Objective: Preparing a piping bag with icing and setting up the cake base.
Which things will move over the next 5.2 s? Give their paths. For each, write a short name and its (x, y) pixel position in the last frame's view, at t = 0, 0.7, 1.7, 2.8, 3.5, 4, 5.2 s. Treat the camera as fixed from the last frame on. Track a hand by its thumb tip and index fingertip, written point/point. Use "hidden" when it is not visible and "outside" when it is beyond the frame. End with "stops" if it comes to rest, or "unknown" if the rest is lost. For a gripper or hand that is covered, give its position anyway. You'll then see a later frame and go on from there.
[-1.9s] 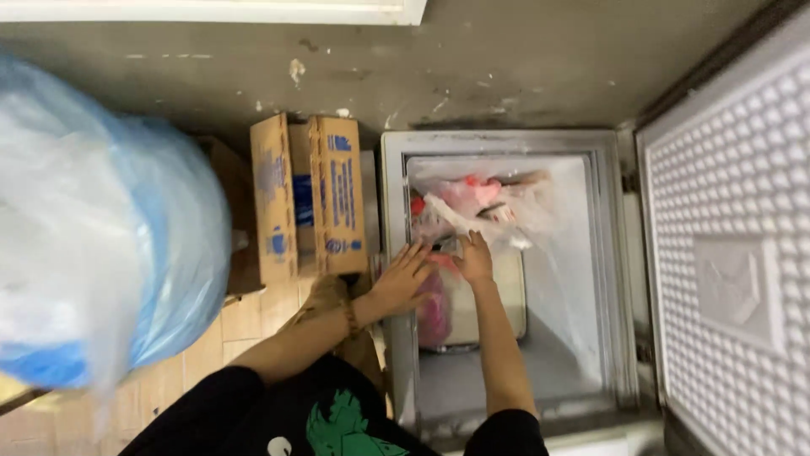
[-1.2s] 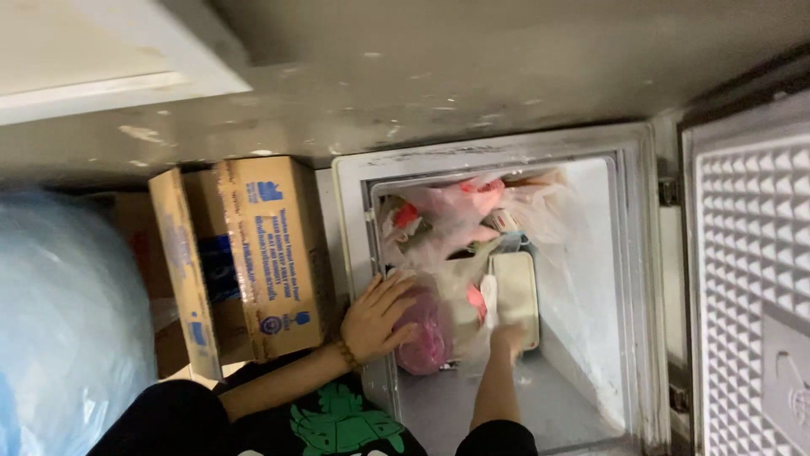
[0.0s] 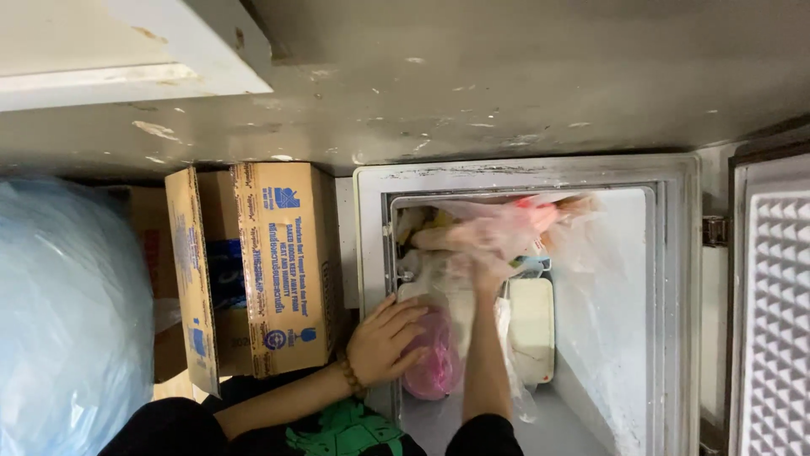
clear piping bag with white icing: (443, 237) (433, 257) (551, 294) outside outside outside outside
white chest freezer lid: (775, 310) (775, 310) (775, 310) (775, 310) outside outside outside
plump plastic bag of pink icing: (513, 225) (581, 262) (581, 262) (581, 262) (581, 262) hidden hidden
left hand: (425, 351)/(421, 329) (424, 346)/(421, 329) (490, 404)/(489, 395) outside outside outside outside
right hand: (469, 247)/(474, 236) (447, 264)/(451, 232) (529, 321)/(518, 322) outside outside outside outside

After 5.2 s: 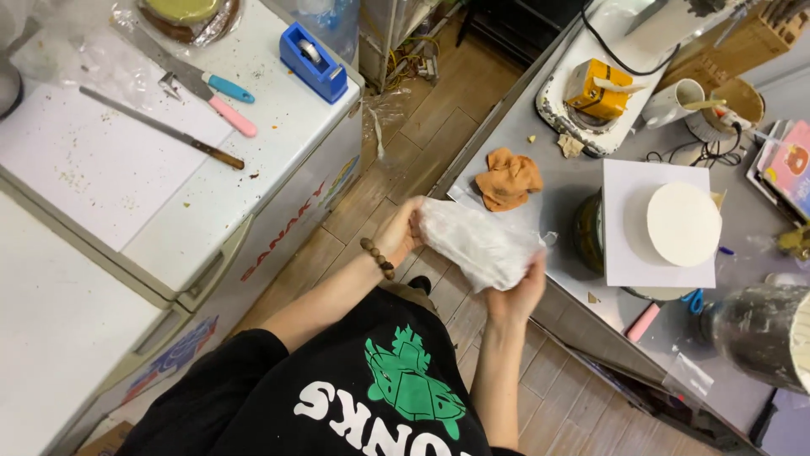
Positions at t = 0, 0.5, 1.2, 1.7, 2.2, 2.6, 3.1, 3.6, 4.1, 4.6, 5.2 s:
clear piping bag with white icing: (478, 243) (518, 279) (688, 326) (710, 282) (755, 255) (757, 287) (740, 299) (731, 300) (757, 278) (753, 281) outside
pink-handled icing spatula: (645, 319) (645, 319) (645, 319) (645, 319) (645, 319) (675, 261) outside outside outside outside outside
left hand: (417, 199)/(430, 206) (498, 198)/(519, 220) (654, 272)/(701, 278) (760, 293)/(784, 253) outside (750, 244)/(768, 213) (769, 298)/(792, 276) (784, 308)/(801, 286) (753, 304)/(765, 284) (745, 306)/(753, 290) outside
right hand: (537, 251)/(517, 235) (569, 303)/(544, 278) (719, 331)/(677, 300) (710, 310)/(683, 283) (689, 300)/(694, 302) (683, 287)/(691, 285) outside outside outside outside outside

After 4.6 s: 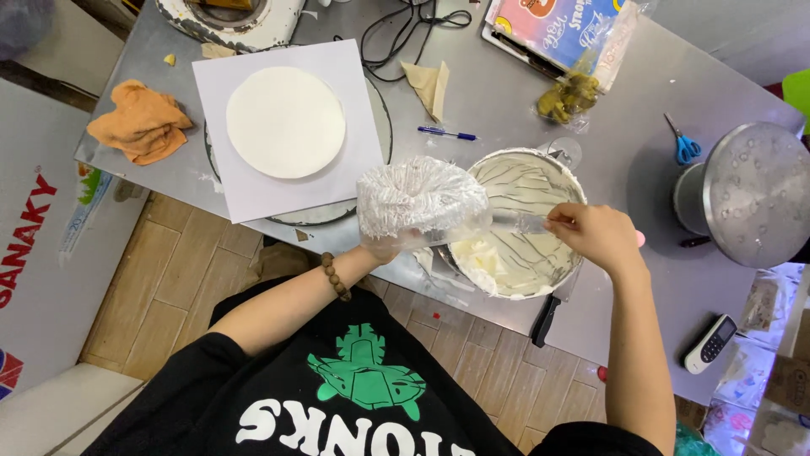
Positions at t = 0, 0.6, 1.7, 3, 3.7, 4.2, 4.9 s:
clear piping bag with white icing: (420, 203) (373, 238) (286, 298) (288, 279) (359, 256) (350, 242) (358, 253)
pink-handled icing spatula: (542, 224) (544, 275) hidden (485, 323) (484, 215) (494, 237) (492, 283)
left hand: (415, 234)/(422, 213) (385, 272)/(382, 229) (302, 340)/(293, 312) (346, 328)/(321, 300) (357, 295)/(335, 255) (372, 278)/(349, 240) (353, 284)/(333, 249)
right hand: (547, 225)/(554, 223) (595, 295)/(603, 282) unknown

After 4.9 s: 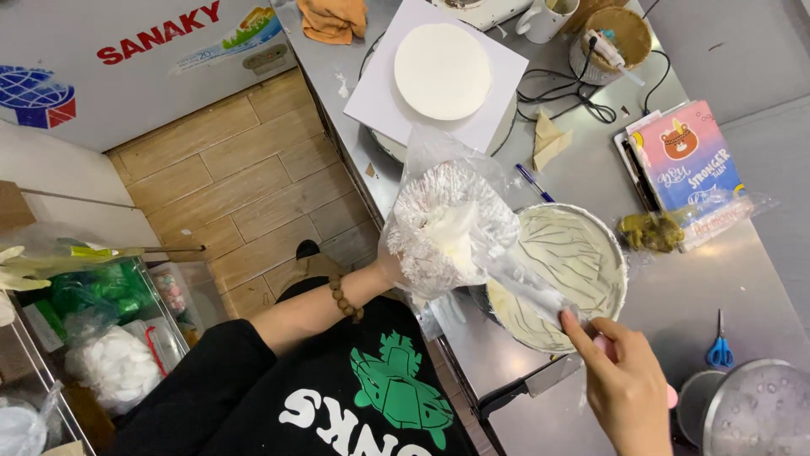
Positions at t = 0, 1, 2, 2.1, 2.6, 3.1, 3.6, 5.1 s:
clear piping bag with white icing: (448, 222) (421, 217) (402, 201) (405, 202) (424, 208) (450, 225) (449, 224) (451, 230)
pink-handled icing spatula: (557, 308) (554, 302) (545, 295) (532, 287) (587, 300) (553, 272) (612, 297) (554, 273)
left hand: (426, 241)/(430, 206) (412, 240)/(416, 210) (419, 232)/(417, 193) (421, 235)/(420, 196) (414, 251)/(416, 217) (428, 264)/(431, 228) (447, 269)/(452, 233) (435, 259)/(441, 228)
right hand: (599, 351)/(569, 317) (570, 316)/(570, 314) (558, 307)/(566, 304) (542, 291)/(548, 293) (602, 299)/(598, 293) (562, 267)/(556, 264) (631, 341)/(624, 313) (557, 270)/(552, 266)

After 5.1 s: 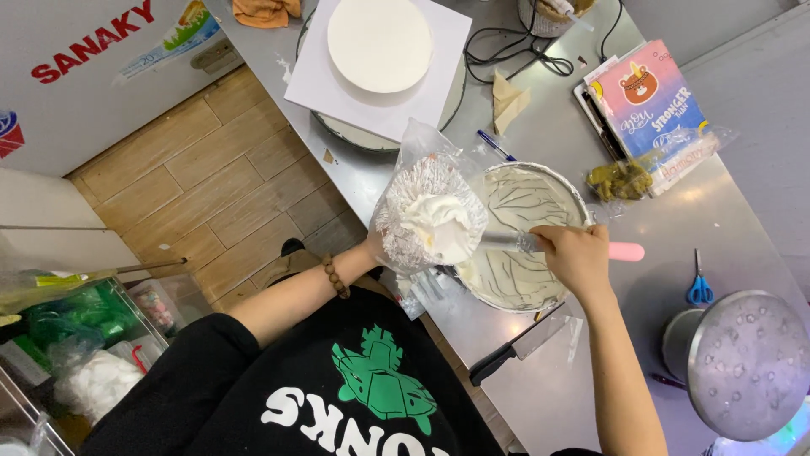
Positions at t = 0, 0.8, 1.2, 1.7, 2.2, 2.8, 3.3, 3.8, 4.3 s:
clear piping bag with white icing: (430, 213) (441, 190) (404, 180) (390, 189) (433, 180) (392, 180) (382, 180) (378, 180) (414, 176)
pink-handled icing spatula: (538, 243) (513, 293) (562, 252) (561, 253) (485, 271) (566, 237) (546, 231) (573, 251) (533, 291)
left hand: (418, 244)/(420, 211) (463, 235)/(457, 200) (429, 226)/(419, 185) (420, 229)/(409, 189) (461, 209)/(445, 170) (447, 210)/(435, 170) (411, 229)/(400, 192) (434, 216)/(421, 176) (434, 193)/(414, 160)
right hand: (540, 239)/(535, 236) (532, 343)/(532, 313) (572, 252)/(573, 257) (573, 251)/(572, 244) (500, 311)/(496, 281) (567, 229)/(570, 238) (536, 226)/(543, 238) (580, 264)/(581, 255) (551, 337)/(544, 307)

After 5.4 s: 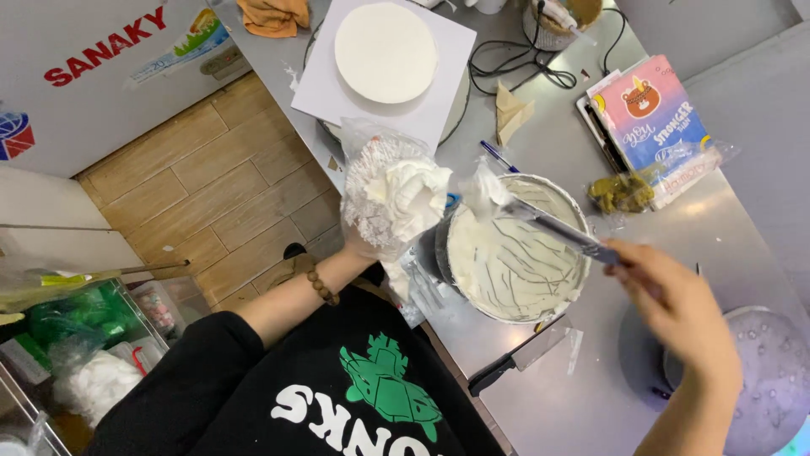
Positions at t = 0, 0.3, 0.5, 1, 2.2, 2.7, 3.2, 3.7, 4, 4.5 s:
clear piping bag with white icing: (392, 193) (430, 185) (432, 189) (348, 192) (157, 169) (191, 155) outside (149, 86) (51, 88) (91, 141)
pink-handled icing spatula: (589, 246) (492, 277) (546, 316) (514, 296) outside outside outside outside outside hidden
left hand: (457, 211)/(436, 166) (468, 211)/(445, 162) (465, 214)/(442, 161) (410, 237)/(396, 182) (101, 221)/(49, 125) outside outside outside outside outside
right hand: (607, 276)/(602, 250) (508, 326)/(508, 295) (578, 373)/(576, 339) (538, 310)/(539, 297) (186, 231)/(193, 183) (182, 205)/(187, 179) (99, 171)/(108, 143) (133, 139)/(153, 113) (86, 154)/(138, 117) (198, 122)/(199, 135)

